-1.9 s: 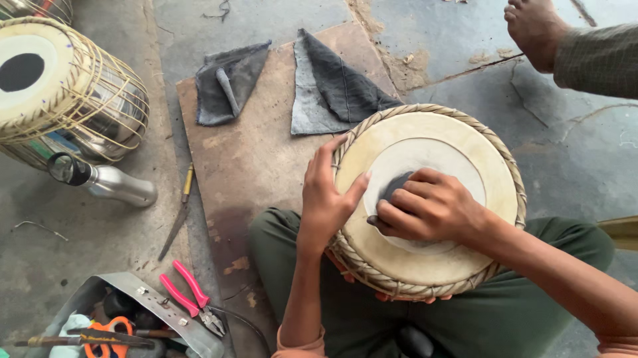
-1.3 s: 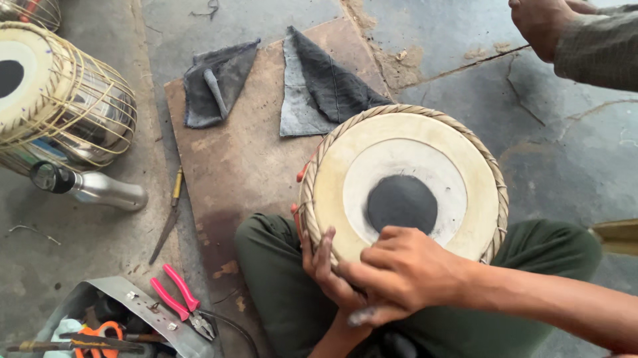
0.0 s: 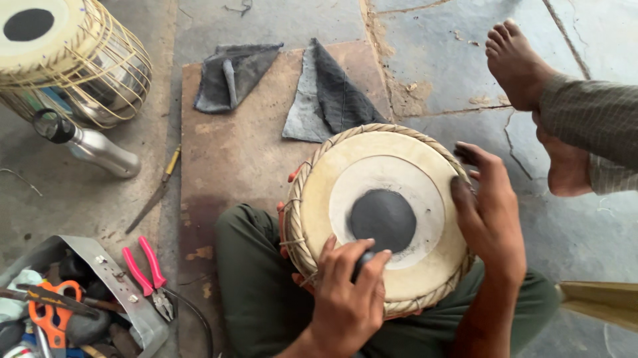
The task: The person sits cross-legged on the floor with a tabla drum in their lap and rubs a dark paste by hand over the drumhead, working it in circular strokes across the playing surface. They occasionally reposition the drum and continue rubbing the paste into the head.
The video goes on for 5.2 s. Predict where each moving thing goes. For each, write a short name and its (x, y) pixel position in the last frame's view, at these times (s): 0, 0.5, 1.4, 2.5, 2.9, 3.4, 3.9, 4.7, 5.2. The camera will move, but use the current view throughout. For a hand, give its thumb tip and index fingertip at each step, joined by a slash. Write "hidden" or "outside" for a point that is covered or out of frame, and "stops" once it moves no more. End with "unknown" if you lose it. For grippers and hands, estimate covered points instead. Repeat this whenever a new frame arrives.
small black polishing stone: (364, 263) hidden hidden (374, 143) (365, 152) hidden hidden hidden hidden
left hand: (379, 275)/(383, 250) (453, 259)/(432, 258) (429, 241)/(420, 232) (406, 156)/(383, 168) (403, 172)/(396, 152) (404, 225)/(413, 208) (404, 312)/(403, 295) (393, 208)/(388, 193) (394, 159)/(393, 147)
right hand: (447, 181)/(454, 146) (434, 186)/(445, 153) (434, 186)/(444, 155) (432, 185)/(451, 160) (431, 186)/(452, 163) (433, 185)/(454, 162) stops

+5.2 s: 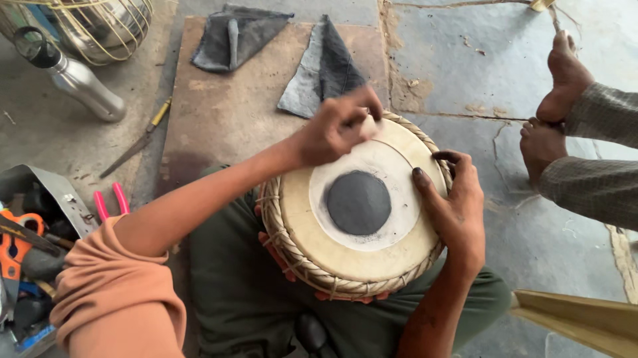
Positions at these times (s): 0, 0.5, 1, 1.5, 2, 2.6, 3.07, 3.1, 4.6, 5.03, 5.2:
left hand: (382, 139)/(384, 128) (379, 164)/(375, 142) (381, 224)/(387, 200) (367, 281)/(365, 263) (366, 293)/(382, 283) (376, 163)/(387, 148) (381, 181)/(389, 173) (378, 169)/(388, 160) (390, 273)/(402, 256) (388, 198)/(395, 188) (377, 300)/(387, 289)

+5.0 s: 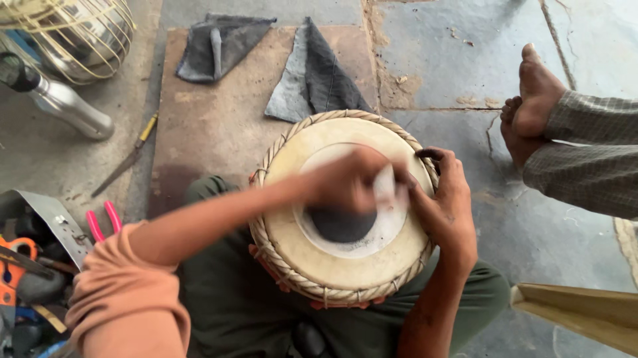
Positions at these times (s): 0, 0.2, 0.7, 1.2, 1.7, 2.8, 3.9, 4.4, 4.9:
left hand: (379, 199)/(384, 189) (373, 304)/(383, 293) (393, 322)/(406, 313) (400, 250)/(396, 241) (388, 170)/(378, 163) (369, 276)/(352, 267) (376, 224)/(389, 197) (351, 209)/(353, 186) (353, 206)/(353, 189)

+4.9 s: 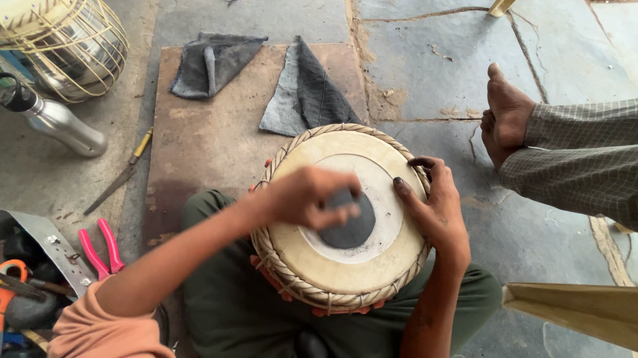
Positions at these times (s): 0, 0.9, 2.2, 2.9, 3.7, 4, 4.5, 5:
small black polishing stone: hidden (322, 205) hidden hidden hidden (334, 185) (326, 214) (387, 188)
left hand: (352, 214)/(352, 197) (340, 216)/(333, 206) (389, 311)/(391, 293) (362, 222)/(372, 206) (354, 191)/(349, 175) (338, 194)/(327, 170) (265, 239)/(252, 192) (326, 289)/(278, 205)
right hand: (399, 181)/(416, 161) (397, 182)/(413, 162) (405, 182)/(415, 169) (407, 182)/(416, 171) (409, 184)/(420, 167) (343, 196)/(346, 170) (312, 227)/(317, 183) (379, 185)/(382, 148)

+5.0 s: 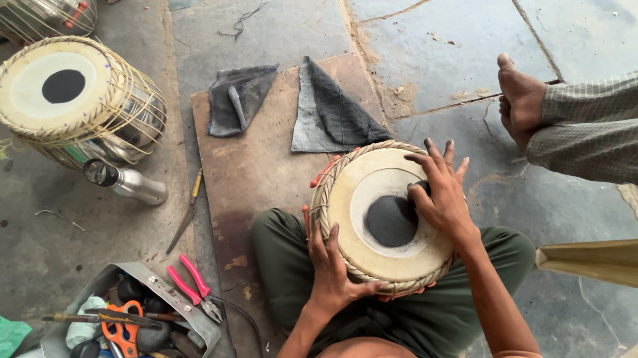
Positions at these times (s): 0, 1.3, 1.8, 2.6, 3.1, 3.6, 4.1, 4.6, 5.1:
rope-laced tabla drum with orange pegs: (387, 216) (397, 208) (389, 215) (395, 211) (402, 205) (402, 203) (400, 205) (393, 211) (389, 213)
small black polishing stone: (421, 191) hidden (384, 227) hidden hidden (385, 222) (413, 172) (437, 128) (384, 210)
left hand: (386, 284)/(333, 224) (395, 270)/(348, 209) (388, 279)/(333, 222) (400, 280)/(347, 221) (408, 275)/(353, 218) (410, 272)/(352, 216) (407, 272)/(346, 216) (393, 281)/(335, 224) (383, 288)/(327, 231)
right hand: (413, 189)/(409, 157) (431, 177)/(414, 151) (394, 236)/(378, 208) (383, 179)/(384, 165) (389, 190)/(385, 172) (384, 198)/(382, 189) (391, 169)/(391, 159) (425, 138)/(421, 134) (377, 206)/(376, 195)

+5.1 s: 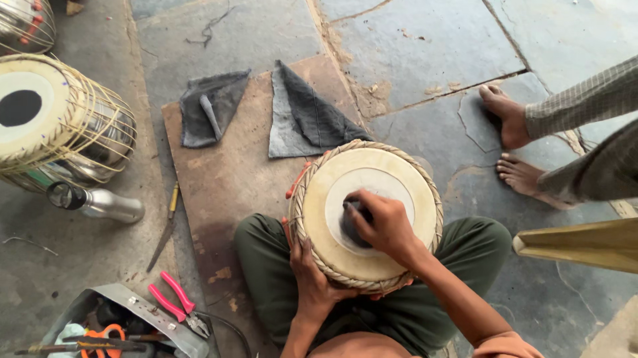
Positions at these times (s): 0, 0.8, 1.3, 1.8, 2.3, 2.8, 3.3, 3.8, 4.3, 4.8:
rope-laced tabla drum with orange pegs: (367, 215) (366, 215) (372, 210) (377, 205) (373, 207) (371, 207) (368, 210) (367, 210) (365, 212) (362, 216)
small black polishing stone: (361, 212) (371, 206) (389, 173) (386, 179) (411, 157) (413, 164) (410, 167) (408, 168) (407, 169) (403, 176)
left hand: (366, 290)/(306, 237) (364, 289)/(330, 242) (375, 280)/(339, 231) (384, 271)/(350, 223) (379, 276)/(342, 226) (376, 276)/(340, 226) (373, 278)/(335, 229) (371, 279)/(334, 230) (368, 284)/(331, 232) (361, 290)/(323, 240)
right hand: (354, 209)/(352, 198) (358, 204)/(357, 195) (380, 173)/(383, 165) (377, 176)/(381, 158) (402, 150)/(404, 142) (404, 156)/(405, 147) (400, 158)/(402, 151) (399, 158)/(401, 152) (398, 160)/(400, 154) (392, 167)/(393, 159)

